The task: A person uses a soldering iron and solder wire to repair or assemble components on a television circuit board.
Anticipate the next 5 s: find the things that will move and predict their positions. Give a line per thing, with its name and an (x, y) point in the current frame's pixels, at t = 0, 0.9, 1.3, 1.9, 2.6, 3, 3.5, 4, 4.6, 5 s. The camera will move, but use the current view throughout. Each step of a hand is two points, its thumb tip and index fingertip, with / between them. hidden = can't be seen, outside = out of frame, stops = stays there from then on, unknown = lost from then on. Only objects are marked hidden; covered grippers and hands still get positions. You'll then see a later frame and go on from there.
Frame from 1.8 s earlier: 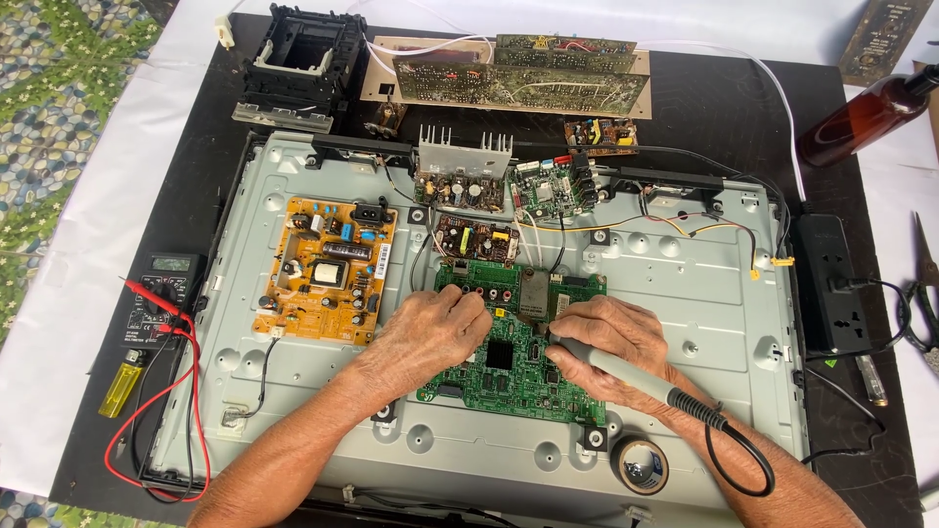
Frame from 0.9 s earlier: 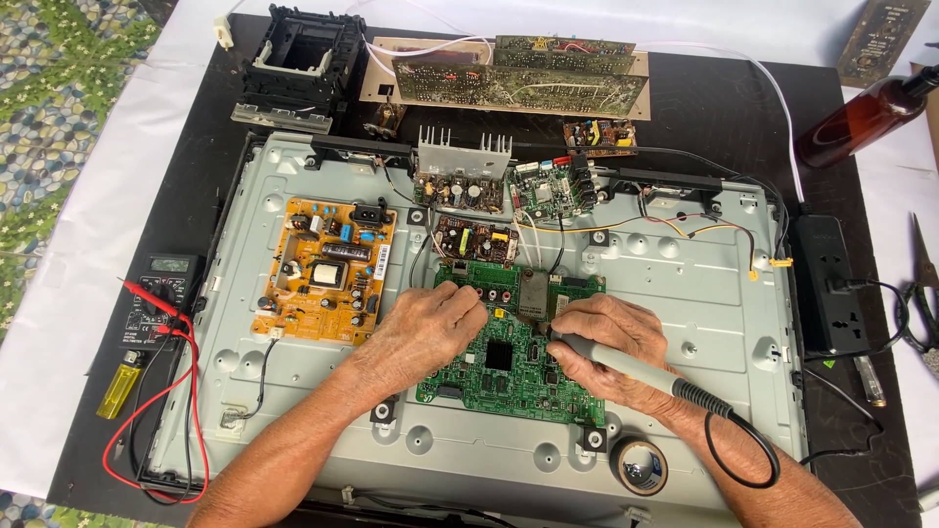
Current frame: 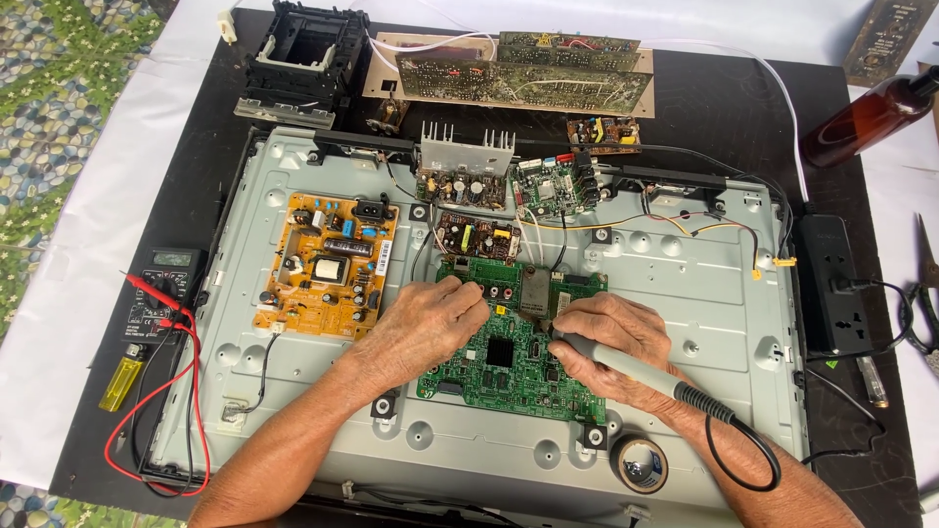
left hand: (476, 312)/(471, 317) (479, 318)/(474, 317) (480, 319)/(477, 316) (482, 323)/(473, 323) (485, 326)/(473, 334) (488, 334)/(476, 342) (485, 334)/(473, 342) (474, 329)/(468, 339) stops

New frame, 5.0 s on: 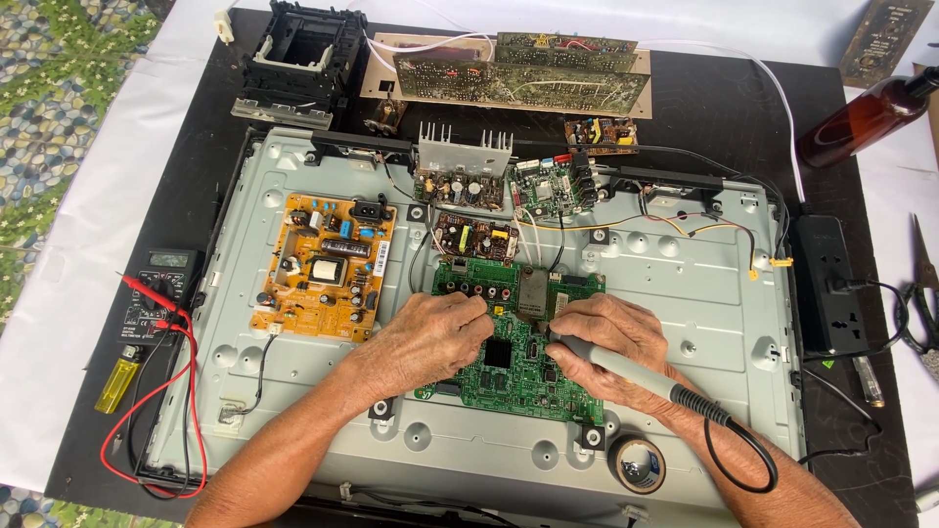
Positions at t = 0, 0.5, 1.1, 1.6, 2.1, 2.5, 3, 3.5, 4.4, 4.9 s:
left hand: (471, 329)/(465, 344) (471, 328)/(465, 343) (471, 326)/(467, 338) (478, 324)/(472, 330) stops

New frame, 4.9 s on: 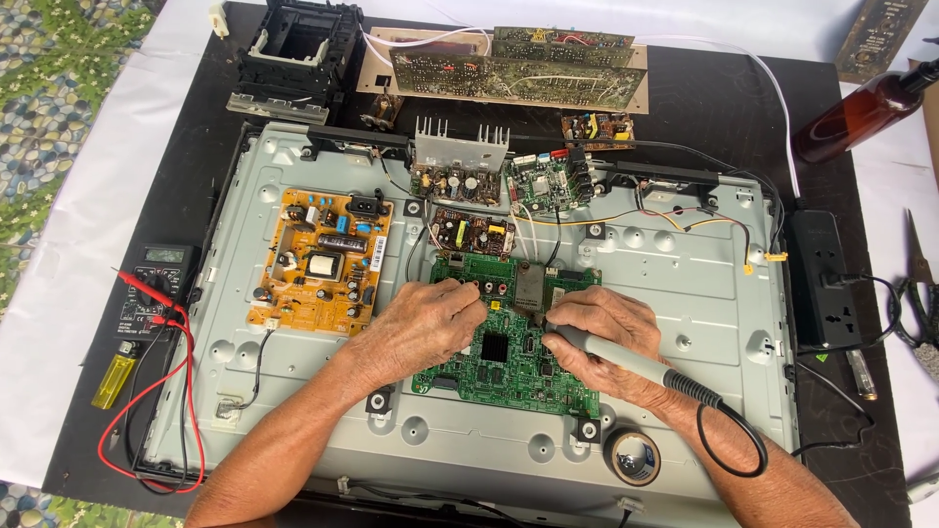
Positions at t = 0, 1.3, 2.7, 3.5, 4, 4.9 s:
grey soldering iron: (622, 358) (622, 359) (707, 337) (637, 393) (652, 381) (653, 417)
yellow spool of solder wire: hidden hidden (423, 367) (462, 378) (477, 399) hidden
left hand: (470, 316)/(469, 320) (472, 316)/(460, 327) (469, 350)/(470, 360) (514, 373)/(510, 375) (516, 396)/(515, 395) (458, 380)/(482, 396)
right hand: (548, 328)/(547, 318) (547, 329)/(547, 319) (617, 322)/(612, 299) (538, 376)/(526, 371) (544, 377)/(544, 367) (561, 375)/(561, 384)

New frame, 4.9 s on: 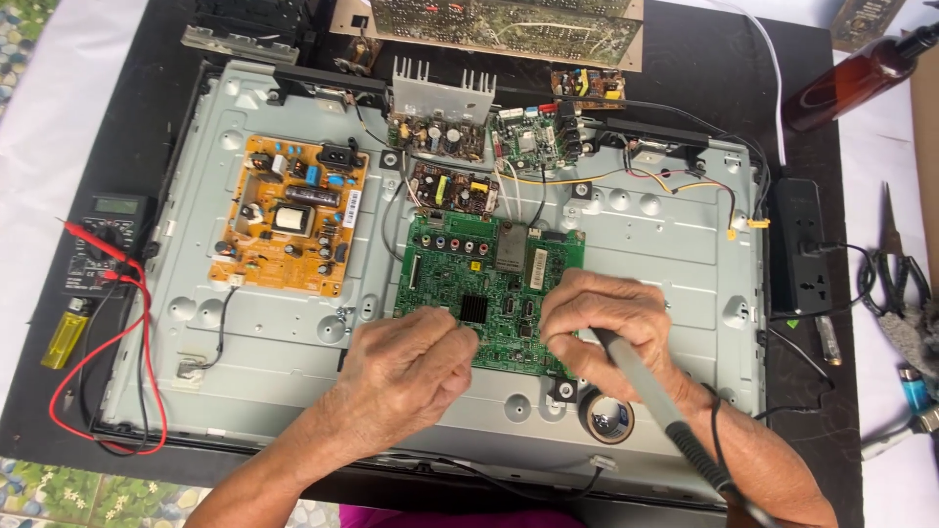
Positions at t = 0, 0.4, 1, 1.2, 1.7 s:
grey soldering iron: (637, 375) (657, 381) (632, 385) (614, 387) (593, 378)
yellow spool of solder wire: hidden hidden (502, 334) (488, 326) (478, 305)
left hand: (436, 338)/(461, 354) (505, 312)/(507, 337) (533, 317)/(536, 334) (540, 323)/(534, 319) (512, 314)/(509, 267)
right hand: (544, 333)/(543, 343) (551, 335)/(550, 321) (554, 319)/(553, 321) (544, 324)/(544, 326) (525, 321)/(523, 322)

